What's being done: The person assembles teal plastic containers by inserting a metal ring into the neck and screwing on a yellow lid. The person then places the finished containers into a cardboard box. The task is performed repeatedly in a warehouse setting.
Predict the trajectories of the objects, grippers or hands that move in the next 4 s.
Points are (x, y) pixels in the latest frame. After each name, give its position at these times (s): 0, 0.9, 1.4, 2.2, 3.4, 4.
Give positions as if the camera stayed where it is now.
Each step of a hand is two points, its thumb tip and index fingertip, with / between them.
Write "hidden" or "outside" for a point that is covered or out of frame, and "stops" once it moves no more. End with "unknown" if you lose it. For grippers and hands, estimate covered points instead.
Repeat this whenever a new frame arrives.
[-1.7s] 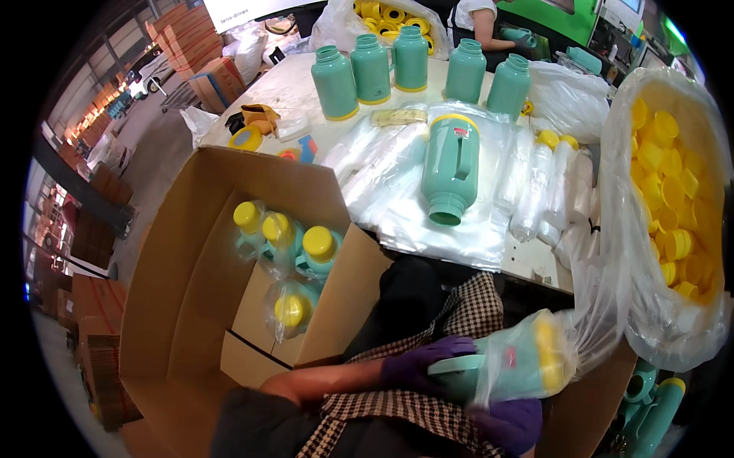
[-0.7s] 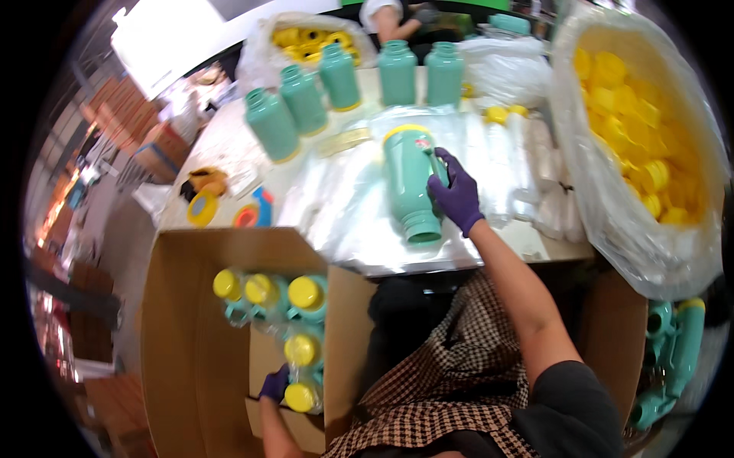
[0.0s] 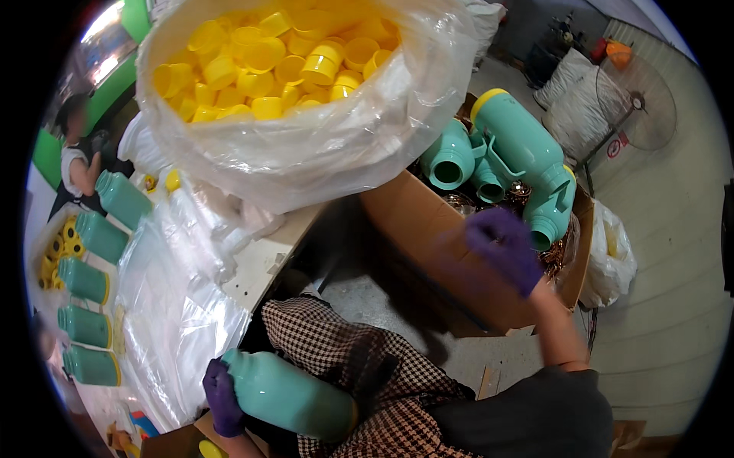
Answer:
teal plastic container: (292, 395) (292, 408) (273, 422) (293, 415) (297, 441) (291, 409)
copper metal ring: hidden (279, 353) (261, 389) (280, 395) (283, 444) (255, 384)
left hand: (235, 371)/(243, 372) (245, 389)/(230, 354) (260, 408)/(244, 372) (265, 404)/(257, 381) (256, 410)/(261, 398) (249, 410)/(236, 391)
right hand: (461, 246)/(461, 232) (302, 336)/(287, 320) (273, 367)/(256, 356) (289, 390)/(278, 362) (244, 285)/(214, 250) (268, 367)/(259, 358)

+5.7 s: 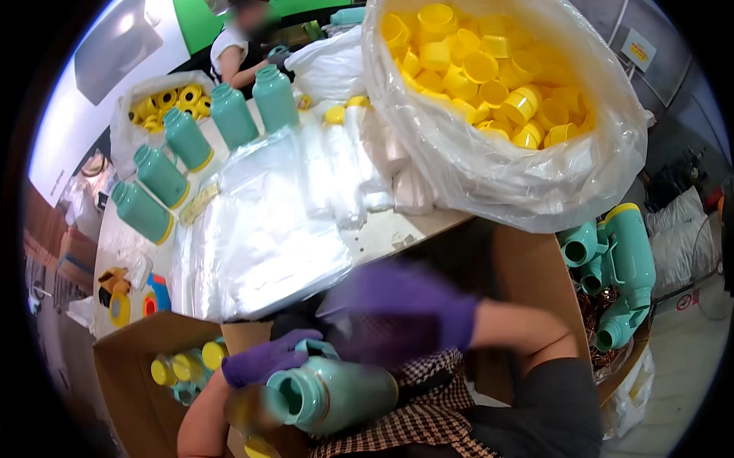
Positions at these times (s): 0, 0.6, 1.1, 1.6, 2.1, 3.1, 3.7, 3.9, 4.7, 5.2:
teal plastic container: (335, 395) (281, 331) (360, 359) (358, 348) (364, 344) outside hidden hidden hidden hidden
teal plastic container: (630, 252) (630, 252) (630, 252) (630, 252) (630, 252) (630, 252) (637, 261) (658, 291) (397, 367) (357, 371)
copper metal ring: (307, 396) (299, 380) hidden hidden hidden hidden hidden hidden hidden hidden
yellow plastic lid: hidden (537, 103) hidden hidden hidden outside hidden hidden hidden hidden
clear plastic bag: hidden (272, 228) (272, 228) (271, 280) (344, 297) outside hidden hidden hidden hidden
left hand: (296, 352)/(306, 334) (272, 375)/(266, 349) (340, 395)/(337, 371) (284, 345)/(264, 327) (315, 385)/(296, 352) (210, 358)/(203, 350) (217, 374)/(212, 364) (232, 387)/(226, 360) (439, 381)/(457, 362) (309, 335)/(310, 327)
right hand: (371, 341)/(343, 303) (543, 118)/(535, 94) (359, 266)/(352, 247) (278, 283)/(274, 278) (404, 333)/(402, 326) (315, 425)/(308, 421) (636, 314)/(663, 291) (671, 313)/(702, 290) (581, 295)/(581, 290) (585, 312)/(590, 292)

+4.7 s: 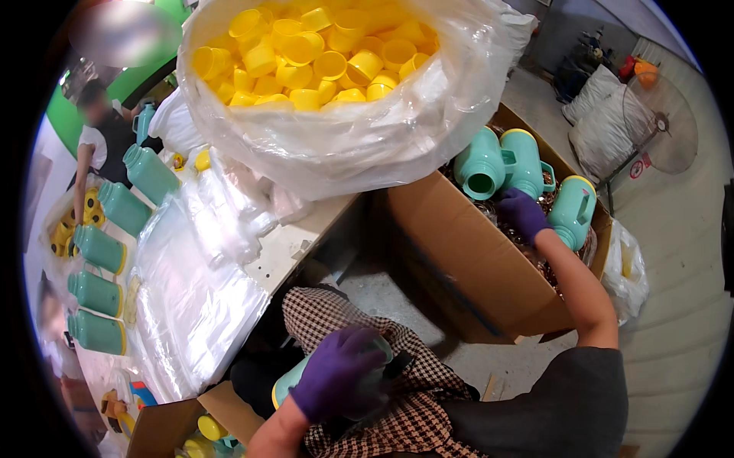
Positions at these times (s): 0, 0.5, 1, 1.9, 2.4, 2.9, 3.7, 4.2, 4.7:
teal plastic container: (327, 376) (307, 391) (307, 388) (267, 423) (282, 396) (286, 406) (278, 403) (245, 369) (196, 379)
copper metal ring: hidden hidden hidden (268, 382) (281, 372) (277, 378) (268, 381) (254, 370) (241, 358)
left hand: (374, 373)/(378, 349) (249, 377)/(246, 370) (249, 381)/(242, 361) (256, 402)/(237, 361) (270, 378)/(258, 352) (279, 401)/(261, 376) (302, 422)/(289, 395) (235, 382)/(224, 367) (255, 388)/(246, 381)
right hand: (506, 214)/(503, 208) (518, 228)/(513, 207) (550, 213)/(546, 210) (305, 397)/(294, 398) (295, 347)/(284, 340) (317, 369)/(286, 369) (306, 388)/(277, 382) (423, 70)/(425, 42) (390, 79)/(418, 36)

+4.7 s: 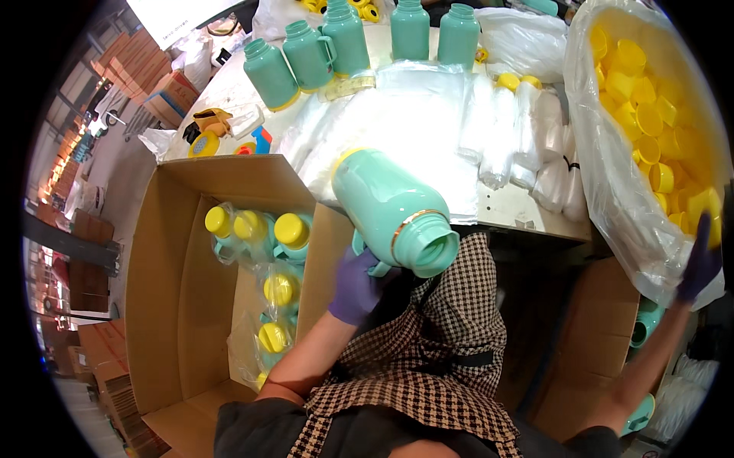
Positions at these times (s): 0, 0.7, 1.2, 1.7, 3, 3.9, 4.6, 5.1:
teal plastic container: (392, 211) (433, 309) (411, 261) (411, 261) (426, 289) (199, 289) hidden hidden
teal plastic container: (271, 76) (271, 76) (271, 76) (271, 76) (271, 76) (271, 76) (271, 76) (256, 87)
yellow plastic lid: (704, 213) hidden hidden hidden hidden (277, 362) hidden hidden
clear plastic bag: (419, 132) (419, 132) (401, 176) (429, 196) (443, 236) (232, 251) hidden hidden
left hand: (397, 266)/(398, 253) (394, 327)/(408, 298) (371, 286)/(375, 262) (367, 196)/(357, 198) (385, 254)/(391, 245) (248, 331)/(236, 315) (224, 266)/(222, 266) (239, 73)/(233, 61)
right hand: (693, 233)/(715, 229) (453, 206)/(456, 203) (396, 194)/(395, 186) (473, 225)/(474, 205) (488, 253)/(488, 236) (369, 395)/(349, 393) (398, 282)/(387, 271) (387, 259)/(377, 247)

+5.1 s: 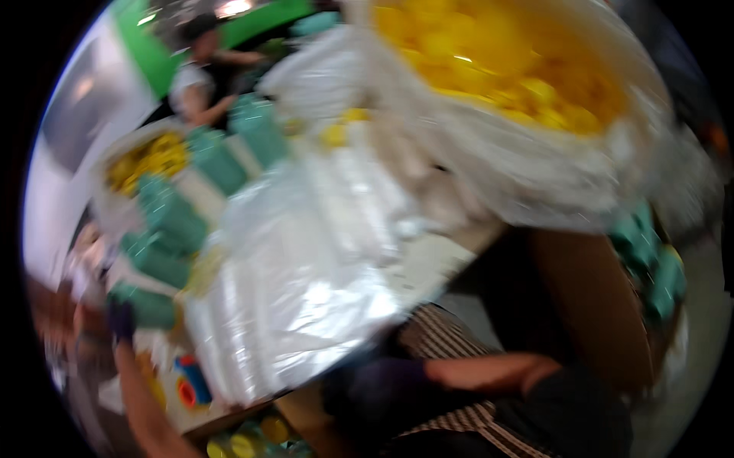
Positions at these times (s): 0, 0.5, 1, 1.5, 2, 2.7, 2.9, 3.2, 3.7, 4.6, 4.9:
teal plastic container: (145, 307) (325, 405) (446, 406) (445, 408) (438, 404) (439, 408) (441, 407) (435, 410) (419, 388) (458, 406) (449, 422)
copper metal ring: hidden hidden hidden (475, 366) (424, 390) (429, 395) (431, 394) (425, 400) (368, 359) hidden hidden
left hand: (123, 303)/(111, 294) (275, 408)/(260, 385) (430, 391)/(417, 377) (427, 408)/(407, 369) (430, 405)/(406, 372) (430, 427)/(425, 410) (431, 426)/(426, 409) (413, 439)/(408, 390) (408, 432)/(442, 392) (445, 454)/(418, 395) outside/(426, 393)
right hand: (370, 398)/(354, 395) (635, 287)/(635, 281) (641, 302)/(645, 296) (514, 353)/(492, 333) (446, 373)/(423, 362) (467, 401)/(442, 400) (469, 405)/(446, 401) (462, 410)/(433, 403) (548, 123)/(549, 103) (494, 354)/(483, 332) (293, 291)/(274, 264)

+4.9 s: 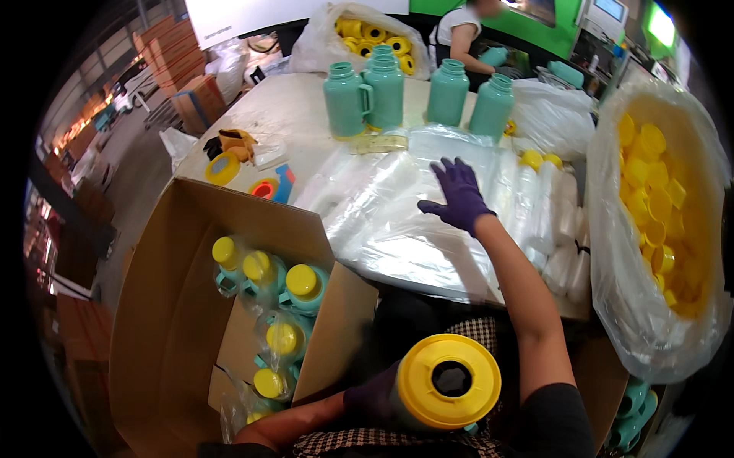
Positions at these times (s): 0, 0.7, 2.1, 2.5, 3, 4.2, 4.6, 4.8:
teal plastic container: (442, 389) (452, 362) (235, 304) hidden hidden hidden hidden hidden
teal plastic container: (635, 412) (635, 412) (635, 412) (635, 412) (644, 424) (457, 348) (442, 379) (450, 380)
copper metal ring: hidden hidden hidden hidden hidden hidden (653, 416) (575, 396)
clear plastic bag: (434, 218) (423, 269) (213, 313) hidden hidden hidden hidden hidden
left hand: (416, 414)/(446, 355) (391, 285)/(392, 278) (258, 368)/(236, 339) (344, 275)/(341, 258) (261, 312)/(256, 292) (439, 302)/(448, 296) (432, 335)/(444, 327) (438, 352)/(448, 331)
right hand: (428, 210)/(433, 183) (477, 279)/(475, 266) outside (563, 386)/(581, 367) (653, 443)/(666, 431) (621, 435)/(620, 435) (652, 428)/(653, 424) (590, 414)/(609, 388)

